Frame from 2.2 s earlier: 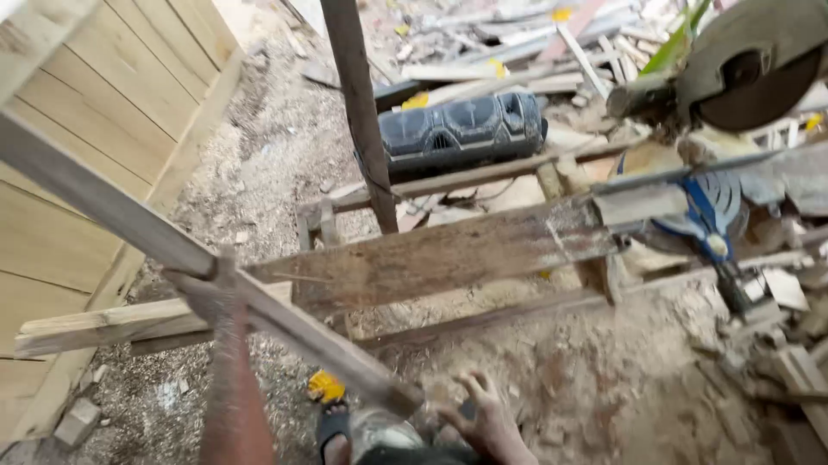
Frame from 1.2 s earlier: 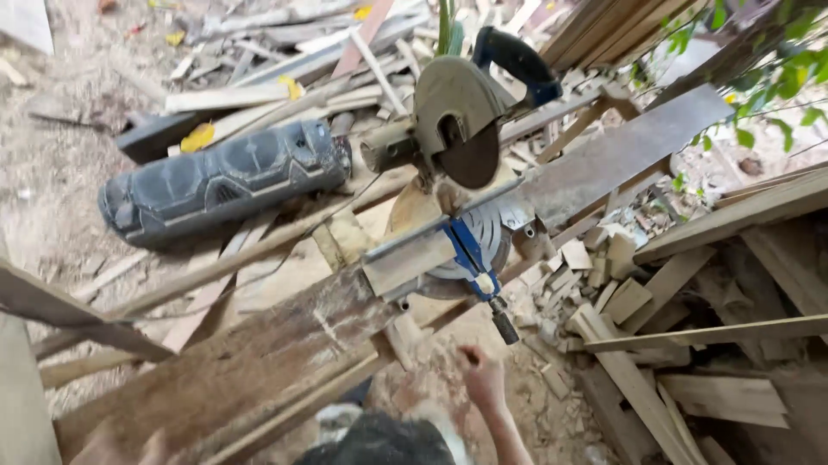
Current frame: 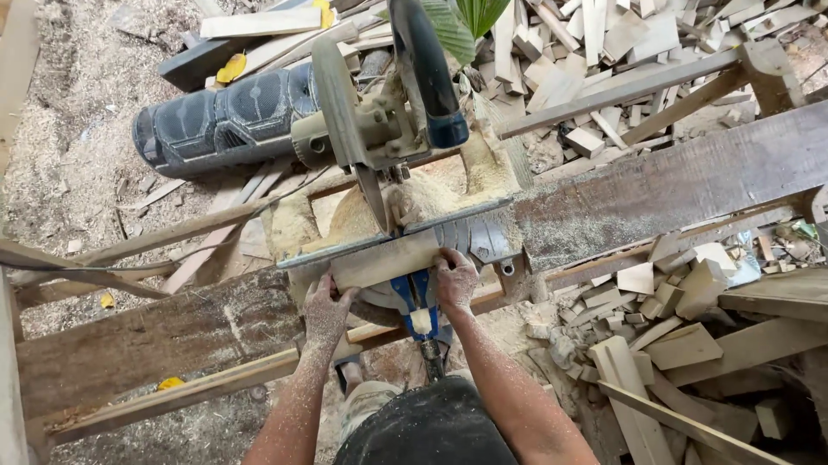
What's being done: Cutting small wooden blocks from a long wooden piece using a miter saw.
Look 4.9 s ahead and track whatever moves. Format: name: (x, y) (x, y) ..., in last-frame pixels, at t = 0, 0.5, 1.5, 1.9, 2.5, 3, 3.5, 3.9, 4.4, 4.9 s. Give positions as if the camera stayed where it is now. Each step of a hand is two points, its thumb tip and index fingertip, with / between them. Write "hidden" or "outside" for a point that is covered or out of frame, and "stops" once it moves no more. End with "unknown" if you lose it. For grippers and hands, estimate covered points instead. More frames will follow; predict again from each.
miter saw head with blue handle: (369, 116) (369, 116) (379, 205) (410, 233) (408, 235) (397, 231) (407, 232) (403, 236) (375, 148) (383, 130)
short wooden board: (384, 260) (385, 263) (353, 267) (347, 270) (344, 267) (350, 267) (343, 262) (345, 264) (346, 285) (337, 299)
left hand: (356, 290)/(331, 273) (360, 289)/(329, 270) (372, 280)/(354, 263) (368, 285)/(355, 261) (366, 280)/(355, 259) (369, 278)/(356, 259) (364, 282)/(355, 260) (365, 282)/(354, 262) (365, 297)/(351, 276) (335, 328)/(311, 289)
right hand: (439, 257)/(441, 249) (444, 256)/(446, 250) (453, 207)/(477, 180) (485, 291)/(508, 286) (481, 292)/(503, 289) (478, 268)/(503, 257) (482, 295)/(504, 295) (476, 305)/(493, 307) (435, 99)/(445, 40) (433, 251)/(467, 229)

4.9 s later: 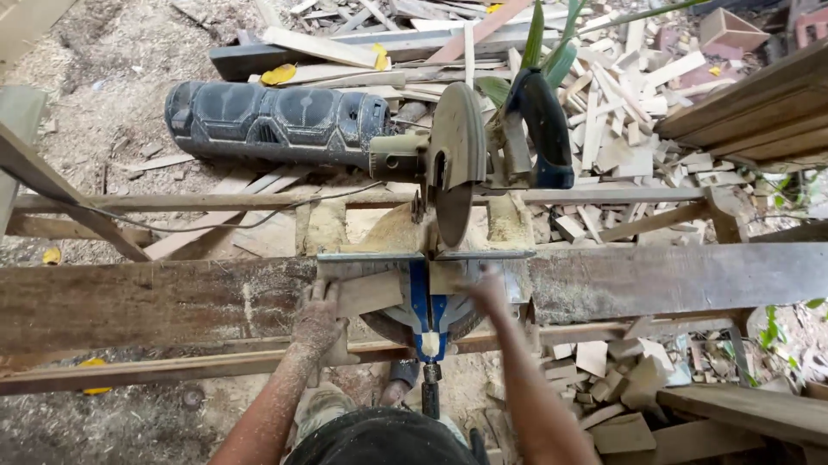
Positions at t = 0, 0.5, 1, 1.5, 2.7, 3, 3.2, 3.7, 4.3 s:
miter saw head with blue handle: (463, 155) (463, 155) (463, 155) (463, 155) (480, 162) (471, 156) (472, 217) (461, 264) (457, 265)
short wooden board: (367, 293) (427, 299) (434, 288) (434, 288) (441, 284) (436, 272) (428, 270) (416, 279) (417, 281)
small wooden block: (446, 276) (577, 295) (607, 300) stops
left hand: (345, 323)/(333, 280) (401, 325)/(396, 283) (420, 310)/(398, 283) (419, 309)/(395, 286) (425, 301)/(413, 279) (421, 296)/(411, 276) stops
right hand: (459, 275)/(492, 266) (540, 299)/(589, 310) (461, 299)/(469, 289) (468, 297)/(472, 287) (558, 112)/(571, 89) (540, 136)/(549, 78) (546, 234)/(573, 189) (512, 328)/(547, 321) (510, 338)/(540, 334)

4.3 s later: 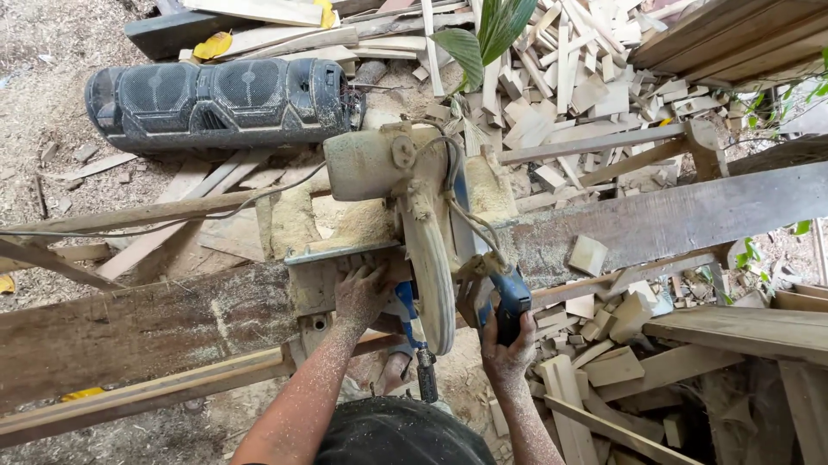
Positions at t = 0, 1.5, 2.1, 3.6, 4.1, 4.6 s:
miter saw head with blue handle: (430, 245) (402, 69) stops
short wooden board: (391, 267) (325, 360) (341, 384) (227, 382) outside hidden
small wooden block: hidden (432, 262) (532, 239) hidden hidden hidden
left hand: (393, 285)/(383, 263) (339, 372)/(310, 351) (350, 397)/(331, 377) (239, 373)/(259, 358) outside/(42, 464) outside
right hand: (492, 318)/(521, 313) (498, 222)/(484, 222) (522, 254)/(528, 248) unknown

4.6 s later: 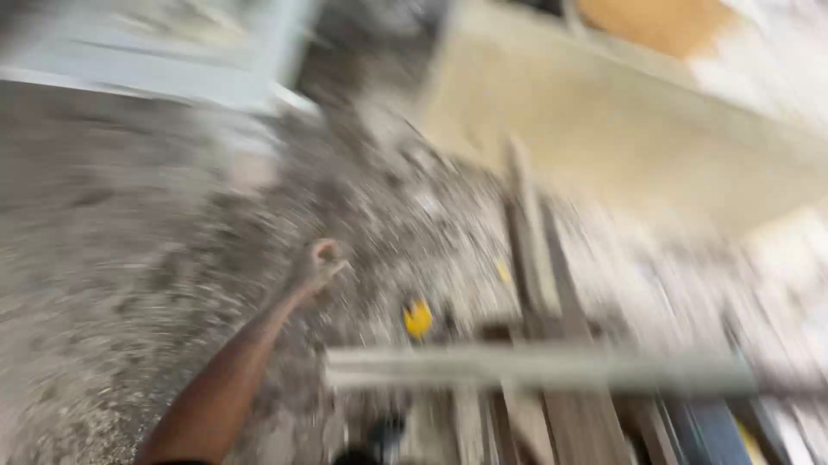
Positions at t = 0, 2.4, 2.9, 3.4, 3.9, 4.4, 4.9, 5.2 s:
long wooden beam: (530, 368) outside (514, 444) (520, 460) outside (525, 455) (522, 451) (521, 449)
left hand: (347, 259)/(332, 239) outside outside outside outside outside outside outside

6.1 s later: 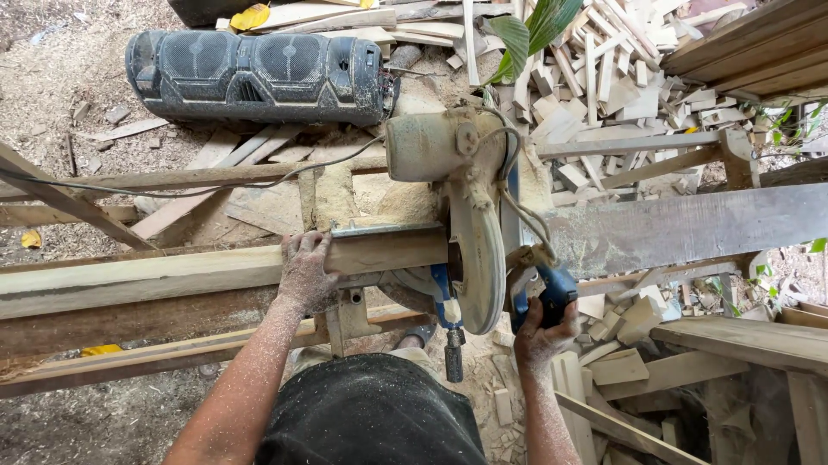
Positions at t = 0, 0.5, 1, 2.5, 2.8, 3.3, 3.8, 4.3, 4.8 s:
miter saw head with blue handle: (479, 235) (496, 174) (494, 110) (494, 110) (494, 110) (494, 110) (494, 110) (494, 110) (494, 119)
long wooden beam: (226, 269) (225, 283) (218, 291) (324, 254) (329, 253) (327, 255) (329, 254) (287, 268) (253, 261)
left hand: (340, 278)/(327, 234) (330, 303)/(325, 255) (251, 311)/(248, 263) (298, 278)/(292, 233) (300, 278)/(296, 233) (303, 281)/(305, 235) (306, 280)/(310, 234) (326, 283)/(316, 227) (355, 270)/(328, 227)
right hand: (535, 304)/(569, 306) (588, 178)/(624, 141) (488, 244)/(479, 234) (478, 254)/(484, 250) (478, 256)/(483, 252) (480, 255)/(482, 254) (480, 254)/(481, 254) (561, 226)/(559, 225) (556, 74)/(575, 13)

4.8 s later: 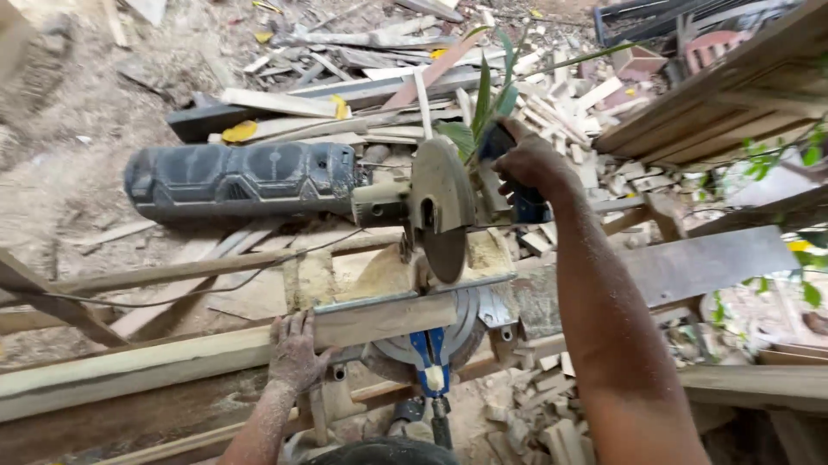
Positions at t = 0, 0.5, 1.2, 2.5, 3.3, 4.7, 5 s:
miter saw head with blue handle: (446, 204) (445, 283) (438, 302) (458, 249) (454, 186) stops
long wooden beam: (233, 353) (268, 339) (280, 336) (214, 360) (220, 359) (303, 327) (289, 333)
small pale wooden block: hidden hidden hidden hidden (482, 293) (553, 288) (553, 288)
left hand: (335, 351)/(307, 311) (336, 345)/(310, 304) (334, 350)/(304, 308) (323, 358)/(301, 318) (254, 372)/(251, 327) (291, 357)/(301, 307) (292, 356)/(295, 305)
right hand: (490, 166)/(498, 120) (514, 322)/(540, 298) (501, 354)/(528, 338) (528, 253)/(548, 218) (477, 304)/(505, 288) (451, 313)/(458, 309) (448, 313)/(454, 307)

